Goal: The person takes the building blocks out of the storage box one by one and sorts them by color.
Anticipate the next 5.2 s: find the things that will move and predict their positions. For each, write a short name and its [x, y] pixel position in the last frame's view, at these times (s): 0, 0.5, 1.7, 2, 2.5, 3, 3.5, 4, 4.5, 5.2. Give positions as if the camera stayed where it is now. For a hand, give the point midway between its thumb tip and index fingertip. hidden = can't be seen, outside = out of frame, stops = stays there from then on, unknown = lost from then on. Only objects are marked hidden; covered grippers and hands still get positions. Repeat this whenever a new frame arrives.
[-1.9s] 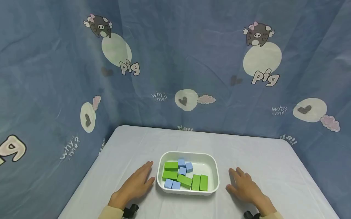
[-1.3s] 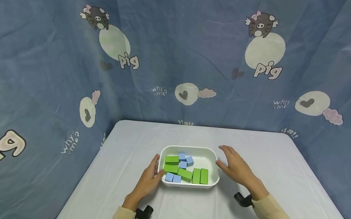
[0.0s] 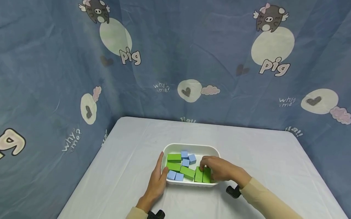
green rectangular block: [207, 175] [207, 175] [220, 148] [234, 145] [235, 153] [229, 159] stops
right hand: [202, 173] [202, 174] [214, 149] [226, 145] [228, 153] [223, 158] [222, 157] [221, 148] [208, 146] [191, 155]

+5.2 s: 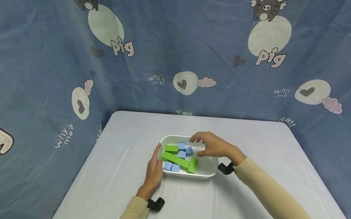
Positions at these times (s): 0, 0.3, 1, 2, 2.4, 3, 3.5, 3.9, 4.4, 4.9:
green rectangular block: [192, 165] [192, 165] [194, 166] [208, 152] [225, 147] [242, 146] [245, 151] [244, 152] stops
right hand: [188, 148] [187, 158] [189, 167] [202, 152] [219, 147] [235, 146] [238, 150] [237, 152] [235, 144] [224, 139]

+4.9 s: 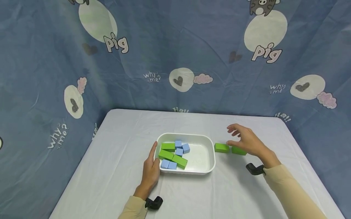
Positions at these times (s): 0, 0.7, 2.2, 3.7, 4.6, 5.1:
green rectangular block: [180, 161] [180, 161] [180, 161] [183, 160] [205, 138] [228, 139]
right hand: [221, 136] [198, 134] [175, 154] [183, 159] [202, 140] [224, 140]

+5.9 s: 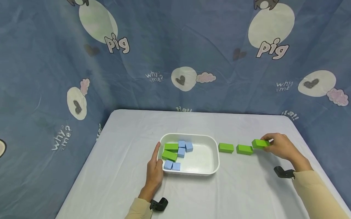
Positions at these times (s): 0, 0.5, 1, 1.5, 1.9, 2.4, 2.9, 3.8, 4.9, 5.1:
green rectangular block: [261, 144] [264, 149] [264, 151] stops
right hand: [256, 145] [261, 150] [260, 151] [259, 152] [254, 140] [237, 129] [221, 124] [190, 131] [167, 143] [167, 145]

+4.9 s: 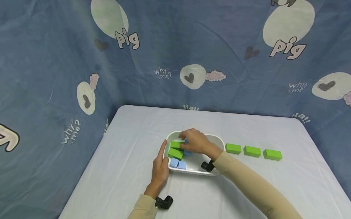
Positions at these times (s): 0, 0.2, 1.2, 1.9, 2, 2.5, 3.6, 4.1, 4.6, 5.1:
green rectangular block: [177, 145] [177, 145] [180, 139] [195, 133] [198, 132] [214, 132] [257, 134] [275, 138] [290, 146] [296, 150]
right hand: [174, 141] [174, 143] [175, 138] [190, 133] [192, 133] [208, 132] [250, 135] [267, 139] [282, 146] [288, 151]

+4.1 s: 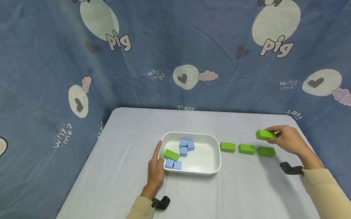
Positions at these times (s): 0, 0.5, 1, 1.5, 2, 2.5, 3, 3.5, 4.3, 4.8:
green rectangular block: [265, 135] [279, 142] [286, 146] [286, 152] stops
right hand: [259, 136] [275, 143] [281, 147] [282, 152] [283, 150] [261, 135] [243, 131] [213, 129] [184, 133] [173, 138]

